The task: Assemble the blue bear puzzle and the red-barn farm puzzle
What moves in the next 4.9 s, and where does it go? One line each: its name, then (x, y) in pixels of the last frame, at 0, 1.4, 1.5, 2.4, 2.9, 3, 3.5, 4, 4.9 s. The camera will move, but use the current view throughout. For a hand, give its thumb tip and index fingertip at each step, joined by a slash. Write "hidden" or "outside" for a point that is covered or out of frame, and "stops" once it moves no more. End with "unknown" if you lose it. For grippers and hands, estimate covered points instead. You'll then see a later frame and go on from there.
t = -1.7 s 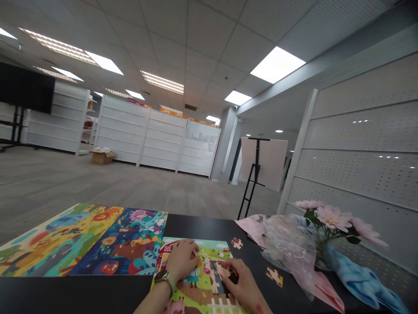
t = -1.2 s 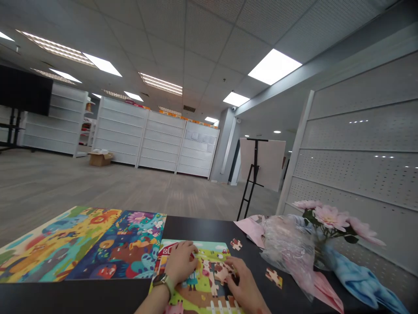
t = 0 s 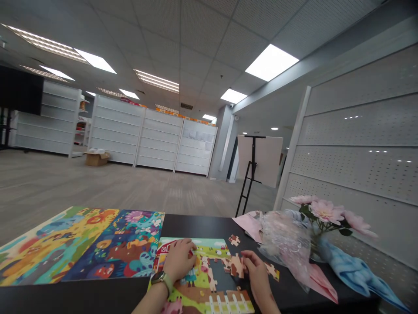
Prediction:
pink and brown cow-body jigsaw piece: (238, 266) (234, 280) (233, 280) (232, 280) (235, 283) (234, 278) (223, 280) (221, 281) (219, 280)
right hand: (243, 257)/(240, 256) (241, 276)/(240, 281) (241, 275)/(240, 283) (238, 283)/(236, 274) (239, 292)/(238, 276) (236, 278)/(235, 268) (225, 271)/(225, 268) (228, 274)/(224, 269) (276, 272)/(271, 263)

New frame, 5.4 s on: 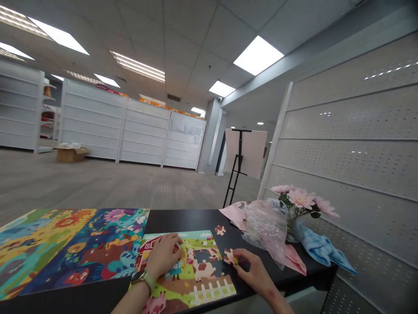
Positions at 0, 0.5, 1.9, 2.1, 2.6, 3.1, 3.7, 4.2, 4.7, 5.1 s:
yellow-green and pink jigsaw piece: (231, 257) (220, 265) (216, 266) hidden hidden hidden hidden hidden hidden hidden
small brown-spotted pink jigsaw piece: (220, 230) (220, 230) (217, 233) (209, 250) (212, 269) (206, 256) (203, 257) (202, 257) (206, 258) (206, 258)
right hand: (237, 264)/(232, 257) (231, 274)/(221, 274) (218, 235)/(217, 231) (215, 255)/(209, 247) (207, 277)/(208, 266) (211, 263)/(201, 260) (208, 258)/(200, 267) (209, 260)/(198, 261) (203, 254)/(197, 242) (202, 246)/(202, 240)

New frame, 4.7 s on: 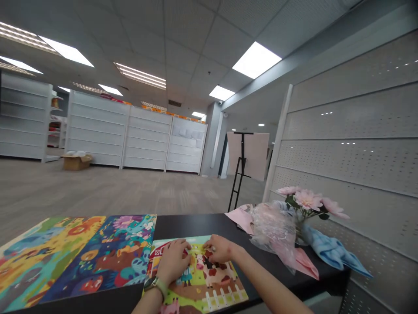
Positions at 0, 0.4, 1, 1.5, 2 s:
right hand: (212, 260)/(205, 248) (211, 251)/(210, 246) (214, 257)/(215, 257) (210, 257)/(210, 259) (203, 288)/(203, 258)

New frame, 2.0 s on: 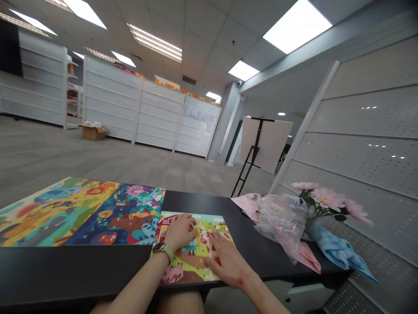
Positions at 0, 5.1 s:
red-barn farm puzzle: (195, 246) (207, 214)
yellow safari animal puzzle: (50, 210) (104, 203)
left hand: (194, 229)/(197, 226) (128, 229)/(124, 212)
right hand: (208, 260)/(209, 235) (202, 226)/(202, 213)

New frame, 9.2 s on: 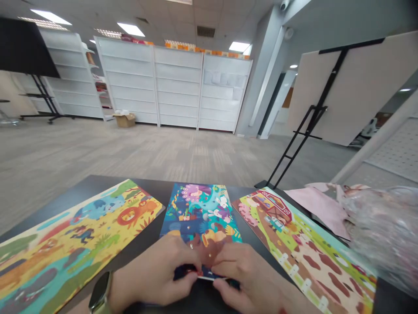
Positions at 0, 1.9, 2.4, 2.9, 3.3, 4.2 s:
blue bear puzzle: (201, 225) (205, 294) (201, 287) (205, 296) (203, 279) (202, 269)

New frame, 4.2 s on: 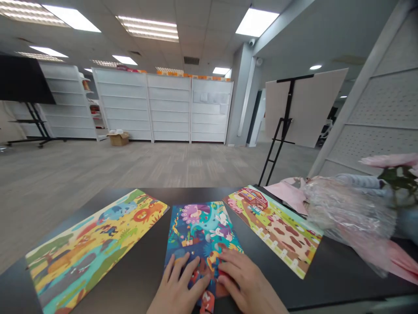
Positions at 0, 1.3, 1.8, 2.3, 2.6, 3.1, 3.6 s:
blue bear puzzle: (202, 243) (207, 249) (207, 246) (209, 244) (207, 244) (207, 247) (211, 250)
right hand: (223, 280)/(216, 273) (241, 269)/(233, 254) (230, 295)/(216, 272) (232, 286)/(214, 270) (237, 259)/(224, 246) (230, 275)/(215, 254) (215, 300)/(213, 296)

